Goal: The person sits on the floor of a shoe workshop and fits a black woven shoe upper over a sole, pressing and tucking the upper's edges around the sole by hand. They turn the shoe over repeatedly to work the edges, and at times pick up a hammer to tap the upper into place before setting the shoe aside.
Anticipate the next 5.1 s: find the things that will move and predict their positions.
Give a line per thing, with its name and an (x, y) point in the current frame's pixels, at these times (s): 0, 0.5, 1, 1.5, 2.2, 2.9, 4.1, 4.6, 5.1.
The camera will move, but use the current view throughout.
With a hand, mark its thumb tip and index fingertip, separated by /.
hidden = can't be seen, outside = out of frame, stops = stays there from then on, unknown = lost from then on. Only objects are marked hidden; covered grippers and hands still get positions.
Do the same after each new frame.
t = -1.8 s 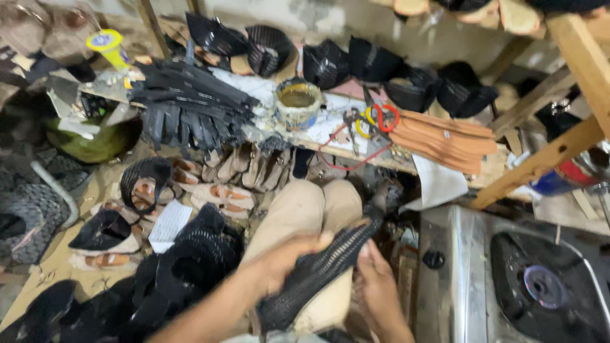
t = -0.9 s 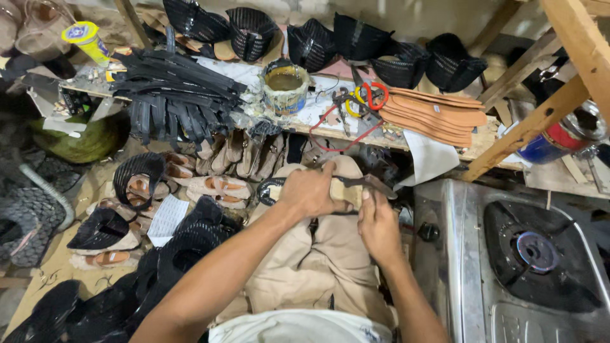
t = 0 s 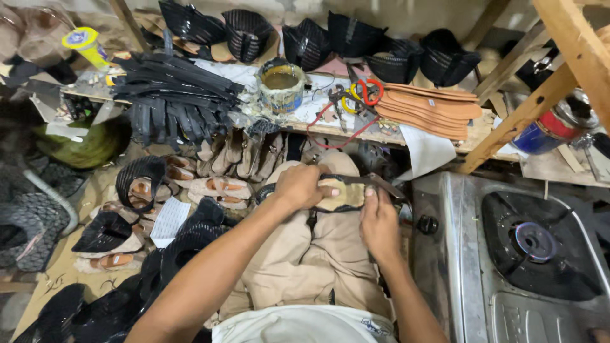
black woven shoe on a last: (319, 193) (296, 188) (280, 182) (283, 167) (284, 178) (286, 181) (284, 180) (286, 170) (282, 176)
hammer with black-wrapped handle: (374, 202) (300, 299) stops
metal pincers: (338, 105) (338, 105) (338, 105) (341, 96) (305, 187) (296, 190) hidden (300, 188) (299, 186)
left hand: (336, 196)/(329, 175) (293, 199)/(295, 169) (282, 189)/(273, 163) (271, 172)/(267, 160) (284, 199)/(270, 164) (276, 205)/(272, 171) (284, 193)/(275, 170) (283, 194)/(269, 164) (274, 178)/(273, 162)
right hand: (368, 190)/(365, 179) (311, 219)/(308, 197) (303, 161)/(293, 152) (343, 94)/(345, 90) (318, 192)/(307, 182) (301, 204)/(294, 182) (300, 166)/(292, 158) (301, 197)/(300, 189) (298, 191)/(295, 180)

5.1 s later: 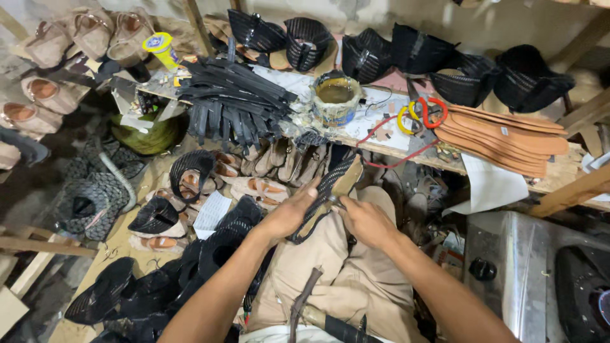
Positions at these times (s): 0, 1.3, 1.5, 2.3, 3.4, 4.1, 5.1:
black woven shoe on a last: (326, 193) (333, 190) (335, 184) (332, 191) (335, 190) (311, 203) (316, 199)
metal pincers: (343, 207) hidden hidden (350, 193) (356, 194) (348, 196) (377, 123)
left hand: (317, 195)/(318, 177) (331, 199)/(329, 171) (333, 198)/(332, 170) (332, 184)/(329, 168) (335, 184)/(331, 170) (330, 175)/(332, 176) (320, 179)/(322, 168)
right hand: (341, 212)/(339, 199) (368, 204)/(367, 199) (363, 203)/(362, 200) (354, 198)/(355, 193) (355, 205)/(358, 202) (336, 196)/(340, 210) (348, 155)/(346, 144)

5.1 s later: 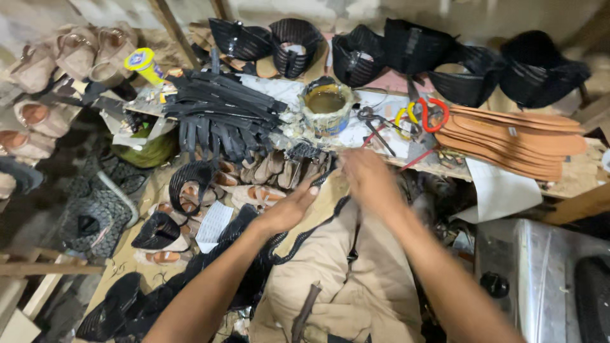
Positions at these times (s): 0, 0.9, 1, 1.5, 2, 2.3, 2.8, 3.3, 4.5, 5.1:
black woven shoe on a last: (313, 212) (318, 207) (319, 206) (311, 218) (312, 216) (312, 213) (303, 202) (280, 210) (287, 186) (308, 197)
hammer with black-wrapped handle: (322, 336) (318, 341) (317, 342) (439, 248) (354, 236) (349, 261) (351, 250) (337, 260) (306, 329) (306, 329)
left hand: (315, 192)/(318, 178) (309, 218)/(305, 188) (319, 213)/(314, 182) (306, 196)/(309, 188) (292, 186)/(318, 186) (291, 185)/(314, 189) (301, 188)/(289, 170) (272, 211)/(249, 198) (288, 176)/(267, 156) (298, 177)/(285, 155)
right hand: (342, 166)/(339, 154) outside/(312, 327) outside/(307, 331) (444, 236)/(414, 225) (349, 236)/(347, 219) (345, 255)/(340, 245) (352, 250)/(345, 252) (342, 262)/(338, 266) (302, 229)/(312, 187) (339, 217)/(338, 197)

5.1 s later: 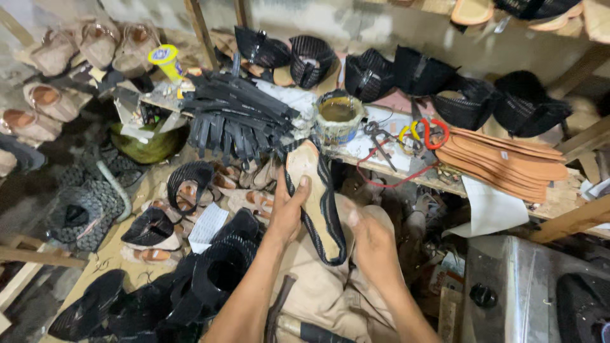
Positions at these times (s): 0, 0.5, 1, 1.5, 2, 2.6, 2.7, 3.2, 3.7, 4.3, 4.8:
black woven shoe on a last: (315, 200) (314, 201) (324, 192) (315, 190) (359, 199) (362, 220) (362, 220) (366, 224) (368, 225) (373, 224) (362, 224)
left hand: (308, 179)/(296, 158) (311, 178)/(302, 159) (292, 153)/(317, 150) (291, 178)/(341, 190) (360, 199)/(352, 189) (358, 239)/(361, 198) (356, 240)/(361, 200) (362, 240)/(362, 201) (366, 223)/(369, 202) (378, 238)/(367, 202) (389, 243)/(374, 207)
right hand: (345, 220)/(343, 202) (332, 191)/(333, 172) (344, 213)/(336, 200) (375, 219)/(367, 194) (429, 235)/(423, 217) (369, 242)/(374, 235) (368, 242)/(371, 237) (381, 245)/(384, 240) (384, 241)/(396, 228) (386, 247)/(388, 242) (305, 341)/(301, 308)

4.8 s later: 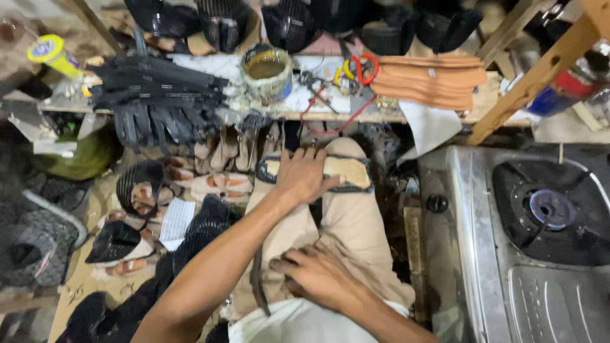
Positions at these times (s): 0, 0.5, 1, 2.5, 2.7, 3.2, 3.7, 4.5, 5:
black woven shoe on a last: (316, 172) (315, 167) (312, 166) (308, 149) (315, 154) (442, 184) (526, 216) (258, 176) (261, 178)
hammer with black-wrapped handle: (291, 276) (361, 197) (349, 195) (306, 271) stops
left hand: (344, 182)/(324, 153) (316, 192)/(303, 156) (310, 193)/(302, 156) (322, 171)/(320, 127) (306, 144)/(328, 138) (362, 157)/(380, 159) (337, 174)/(347, 171) (281, 168)/(264, 134) (283, 169)/(265, 149)
right hand: (288, 290)/(277, 264) (371, 204)/(374, 187) (341, 199)/(342, 176) (320, 241)/(319, 212) (331, 224)/(340, 192) (422, 234)/(421, 212) (525, 236)/(495, 221) (290, 144)/(292, 129) (291, 126)/(293, 128)

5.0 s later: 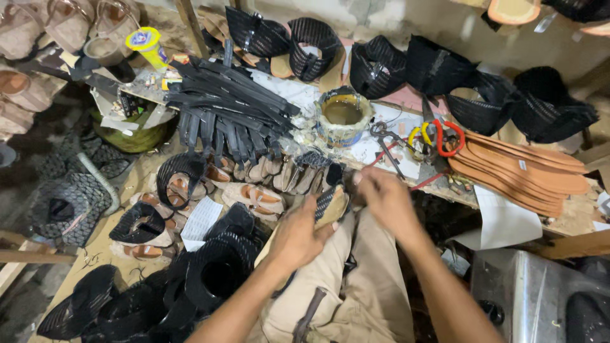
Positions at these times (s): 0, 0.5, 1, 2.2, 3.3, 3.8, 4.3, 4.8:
black woven shoe on a last: (307, 227) (302, 243) (308, 229) (320, 230) (314, 237) (316, 236) (312, 239) (309, 239)
metal pincers: (386, 147) (386, 147) (385, 138) (380, 226) (367, 216) (353, 216) stops
left hand: (332, 226)/(319, 197) (338, 236)/(340, 206) (335, 202)/(319, 184) (347, 235)/(346, 197) (340, 223)/(332, 193) (344, 226)/(333, 192) (339, 214)/(337, 196) (334, 211)/(334, 190)
right hand: (354, 183)/(355, 184) (355, 223)/(352, 224) (389, 138)/(397, 129) (360, 218)/(362, 224) (366, 225)/(371, 213) (358, 229)/(364, 218) (372, 221)/(370, 213) (363, 222)/(361, 213)

